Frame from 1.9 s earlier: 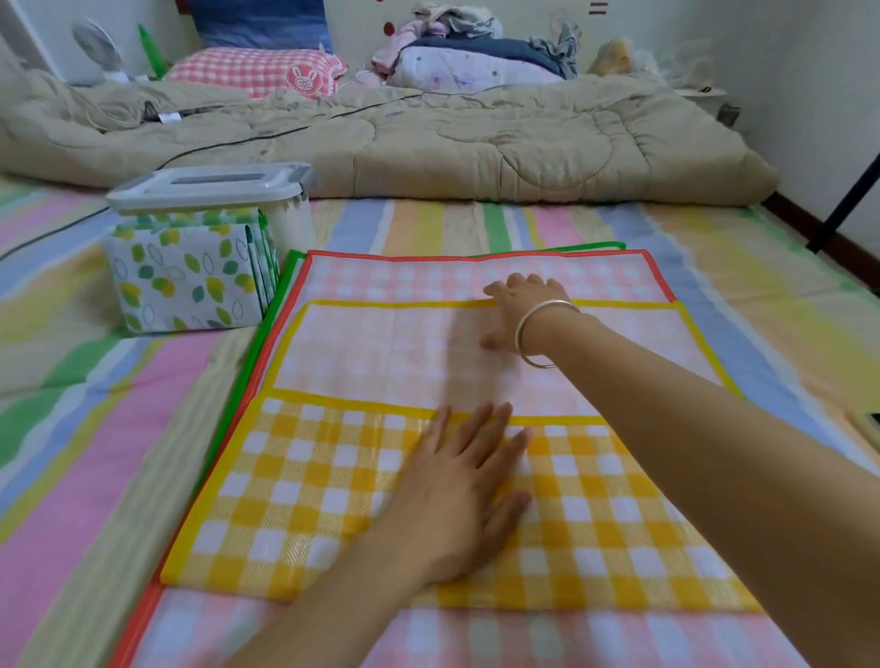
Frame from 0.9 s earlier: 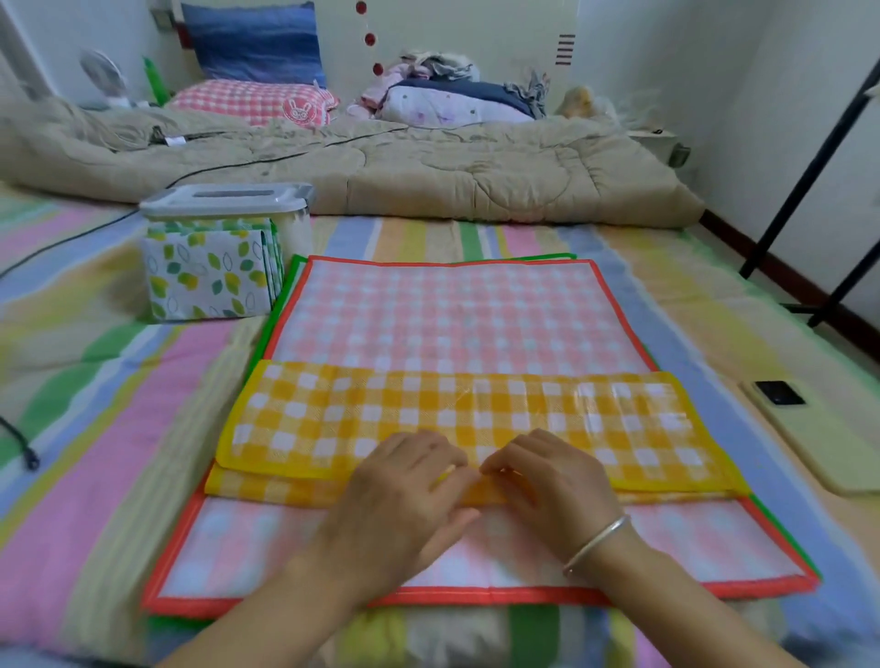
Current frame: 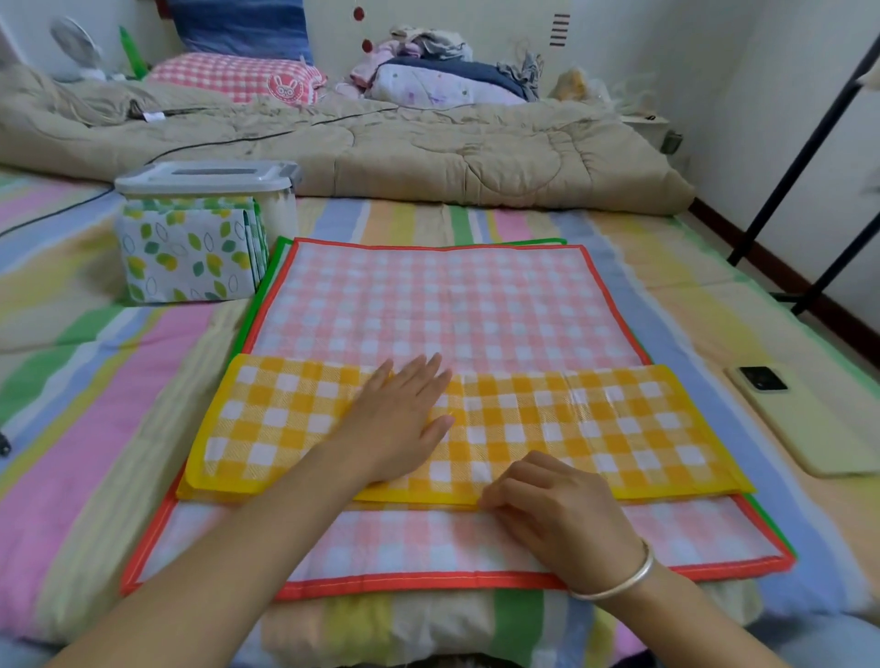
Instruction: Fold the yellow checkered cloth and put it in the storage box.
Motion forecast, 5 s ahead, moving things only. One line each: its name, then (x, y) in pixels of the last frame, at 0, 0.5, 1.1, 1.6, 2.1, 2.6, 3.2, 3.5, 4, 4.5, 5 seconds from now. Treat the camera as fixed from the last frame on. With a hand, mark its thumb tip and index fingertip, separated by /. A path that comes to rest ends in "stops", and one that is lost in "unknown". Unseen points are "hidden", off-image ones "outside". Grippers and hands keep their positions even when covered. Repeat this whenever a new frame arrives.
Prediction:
yellow checkered cloth: (461, 434) (462, 440) (454, 449) (450, 447) (424, 452) (432, 451) (443, 450) (422, 442) (378, 453) (394, 449) (393, 456)
left hand: (451, 412)/(450, 361) (449, 427)/(446, 370) (433, 421)/(431, 376) (360, 418)/(311, 350) (557, 454)/(552, 417) (587, 471)/(554, 408) (597, 489)/(567, 391) (543, 417)/(538, 371) (461, 382)/(479, 353) (487, 450)/(485, 408) (283, 370)/(290, 359)
right hand: (495, 502)/(485, 506) (476, 408)/(468, 385) (572, 407)/(609, 372) (571, 405)/(607, 371) (646, 400)/(650, 367) (622, 402)/(631, 381) (633, 365)/(624, 387) (541, 357)/(544, 362) (486, 415)/(495, 372) (431, 390)/(429, 359) (364, 446)/(375, 395)

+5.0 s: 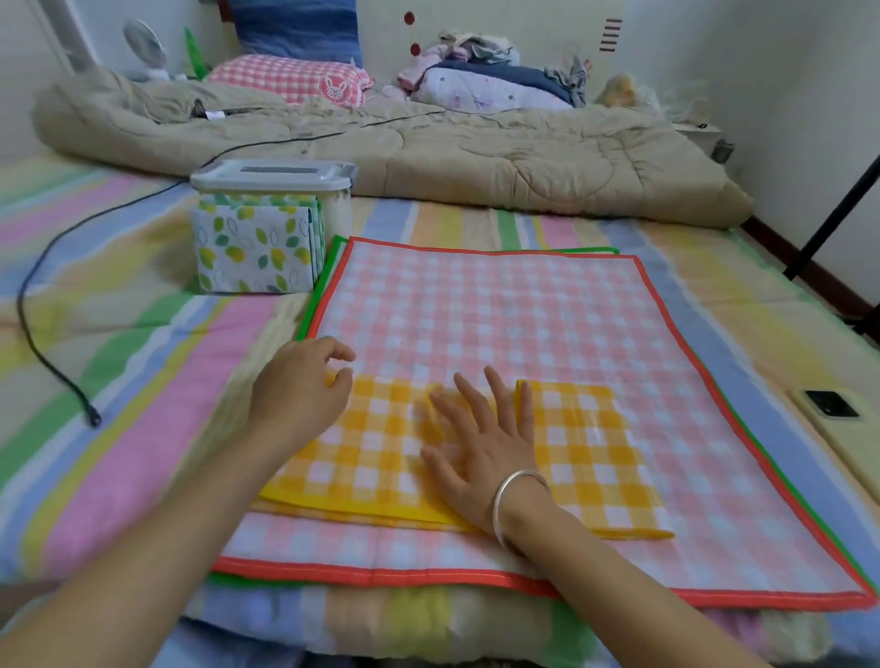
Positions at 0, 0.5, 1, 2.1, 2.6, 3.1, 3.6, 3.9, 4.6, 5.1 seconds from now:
yellow checkered cloth: (447, 455) (443, 456) (431, 448) (505, 460) (510, 456) (512, 457) (514, 454) (517, 455) (512, 447) (465, 439)
left hand: (344, 364)/(350, 353) (367, 371)/(311, 358) (309, 421)/(280, 421) (517, 422)/(479, 449) (524, 502)/(511, 404) (532, 511)/(522, 413) (545, 496)/(523, 408) (546, 500)/(522, 410) (533, 469)/(519, 407) (442, 358)/(472, 375)
right hand: (423, 443)/(430, 393) (409, 459)/(415, 389) (397, 494)/(406, 389) (493, 395)/(508, 389) (536, 385)/(525, 371) (531, 450)/(516, 384) (569, 412)/(589, 357) (623, 463)/(650, 473) (539, 507)/(616, 407) (491, 495)/(460, 429)

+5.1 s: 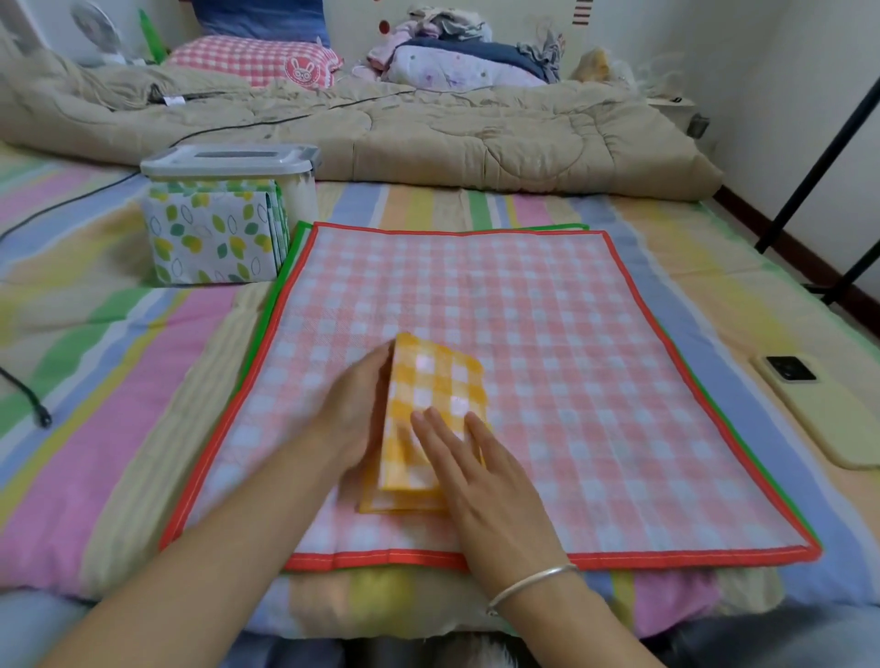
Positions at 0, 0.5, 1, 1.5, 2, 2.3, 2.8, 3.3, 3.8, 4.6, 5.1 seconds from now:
yellow checkered cloth: (429, 420) (421, 432) (423, 432) (421, 441) (424, 441) (422, 436) (376, 368) (212, 248) (221, 243) (208, 243) (208, 243)
left hand: (404, 341)/(437, 356) (387, 372)/(370, 352) (405, 381)/(421, 331) (425, 422)/(428, 368) (424, 426)/(426, 370) (420, 422)/(421, 367) (308, 337)/(313, 314) (153, 265)/(157, 257) (172, 262)/(163, 249) (184, 270)/(173, 240) (454, 428)/(454, 427)
right hand: (454, 473)/(422, 410) (418, 514)/(394, 448) (440, 497)/(414, 469) (423, 402)/(438, 361) (482, 382)/(484, 357) (440, 455)/(452, 408) (442, 359)/(414, 308) (269, 268)/(287, 250) (270, 262)/(283, 228) (273, 295)/(285, 250) (475, 445)/(483, 438)

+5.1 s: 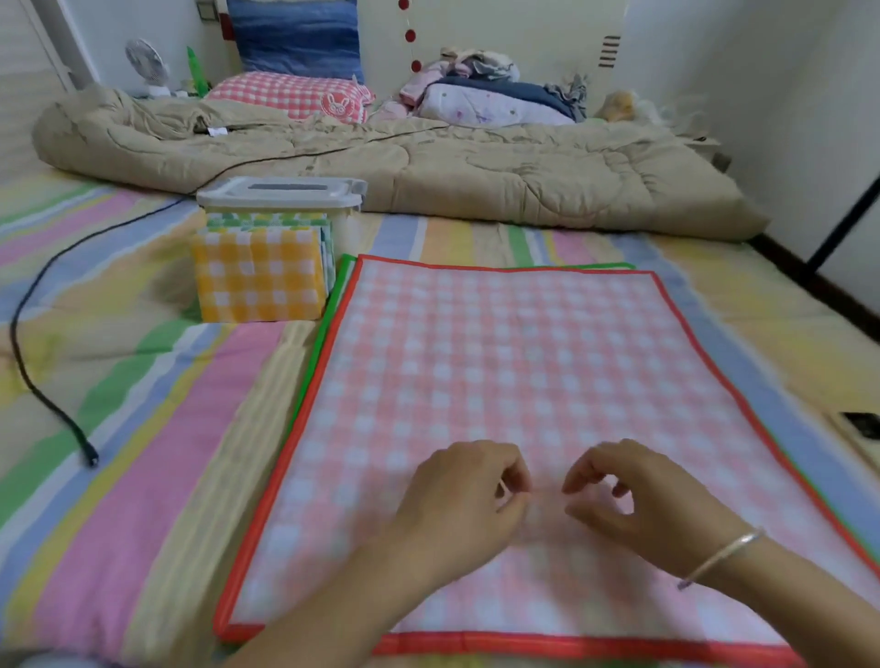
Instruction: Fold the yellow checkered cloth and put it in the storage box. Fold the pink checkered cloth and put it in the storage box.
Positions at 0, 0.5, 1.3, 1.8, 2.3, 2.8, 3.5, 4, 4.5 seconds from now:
pink checkered cloth: (529, 402) (511, 400) (517, 397) (510, 399) (510, 399) (517, 397) (510, 393) (502, 403) (505, 400)
left hand: (530, 488)/(529, 487) (568, 646)/(549, 535) (493, 392)/(470, 372) (491, 428)/(483, 381) (485, 446)/(472, 394) (485, 452)/(477, 392) (418, 444)/(410, 387) (434, 430)/(414, 387) (441, 388)/(424, 361)
right hand: (555, 510)/(563, 502) (660, 647)/(636, 587) (607, 387)/(617, 394) (581, 381)/(586, 383) (577, 385)/(585, 384) (499, 458)/(496, 398) (657, 462)/(643, 402) (651, 426)/(654, 409) (614, 394)/(625, 376)

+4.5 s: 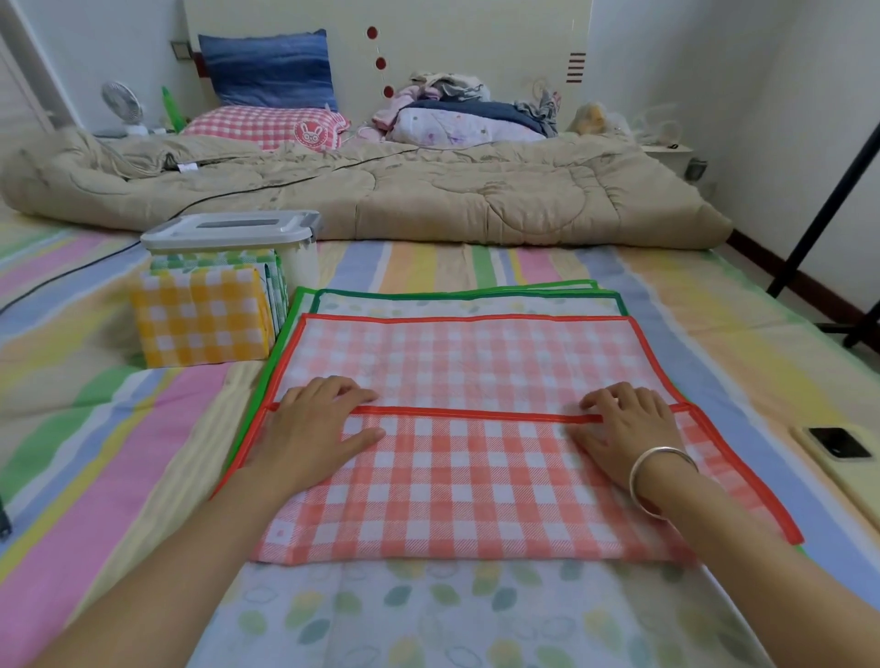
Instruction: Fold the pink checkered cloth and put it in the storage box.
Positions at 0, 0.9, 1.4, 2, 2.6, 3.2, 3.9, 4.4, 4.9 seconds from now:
pink checkered cloth: (478, 423) (472, 420) (469, 420) (466, 420) (467, 418) (464, 415) (479, 468) (478, 485) (479, 487)
left hand: (382, 427)/(373, 396) (438, 488)/(424, 419) (407, 485)/(399, 418) (373, 476)/(356, 412) (450, 464)/(474, 446) (444, 480)/(461, 448) (473, 551)/(481, 543) (427, 577)/(431, 562) (487, 461)/(482, 410)
right hand: (569, 420)/(582, 399) (572, 406)/(582, 396) (586, 468)/(573, 411) (598, 458)/(599, 412) (505, 345)/(491, 314) (499, 308)/(506, 311) (530, 512)/(516, 509) (529, 559)/(519, 548) (529, 572)/(526, 565)

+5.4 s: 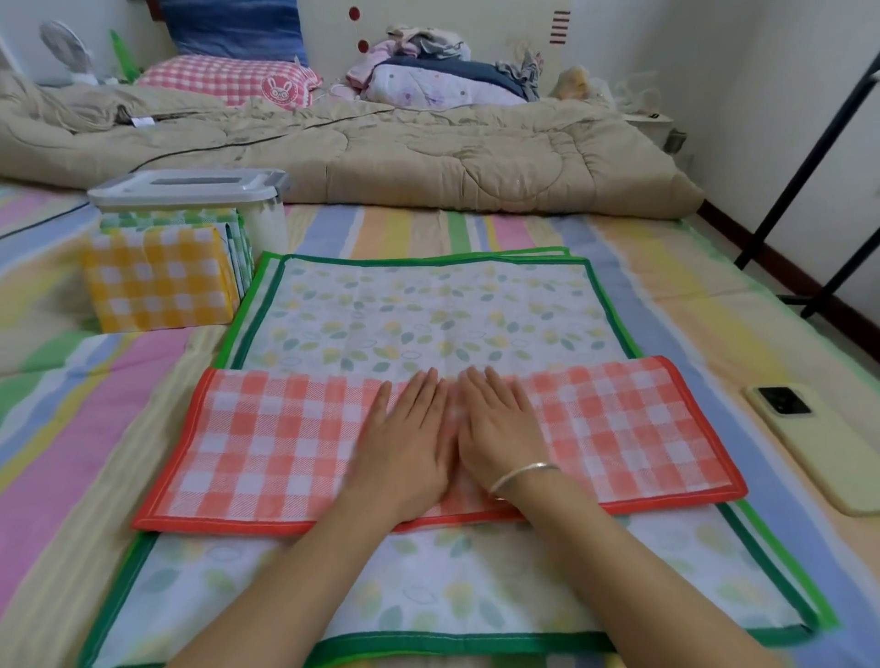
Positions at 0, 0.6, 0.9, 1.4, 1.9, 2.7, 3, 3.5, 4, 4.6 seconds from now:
pink checkered cloth: (443, 443) (432, 450) (441, 448) (451, 447) (440, 448) (428, 446) (421, 447) (422, 445) (423, 447) (384, 450)
left hand: (453, 428)/(445, 375) (456, 431)/(442, 373) (454, 429)/(442, 374) (291, 417)/(251, 370) (517, 448)/(499, 436) (583, 498)/(549, 409) (582, 501)/(549, 399) (582, 504)/(539, 422) (585, 502)/(553, 395) (436, 394)/(468, 398)
right hand: (463, 405)/(461, 364) (566, 392)/(600, 357) (482, 416)/(490, 366) (479, 415)/(490, 369) (583, 413)/(565, 373) (667, 407)/(681, 409) (671, 389)/(684, 371) (619, 388)/(644, 367) (617, 344)/(613, 365) (556, 380)/(541, 355)

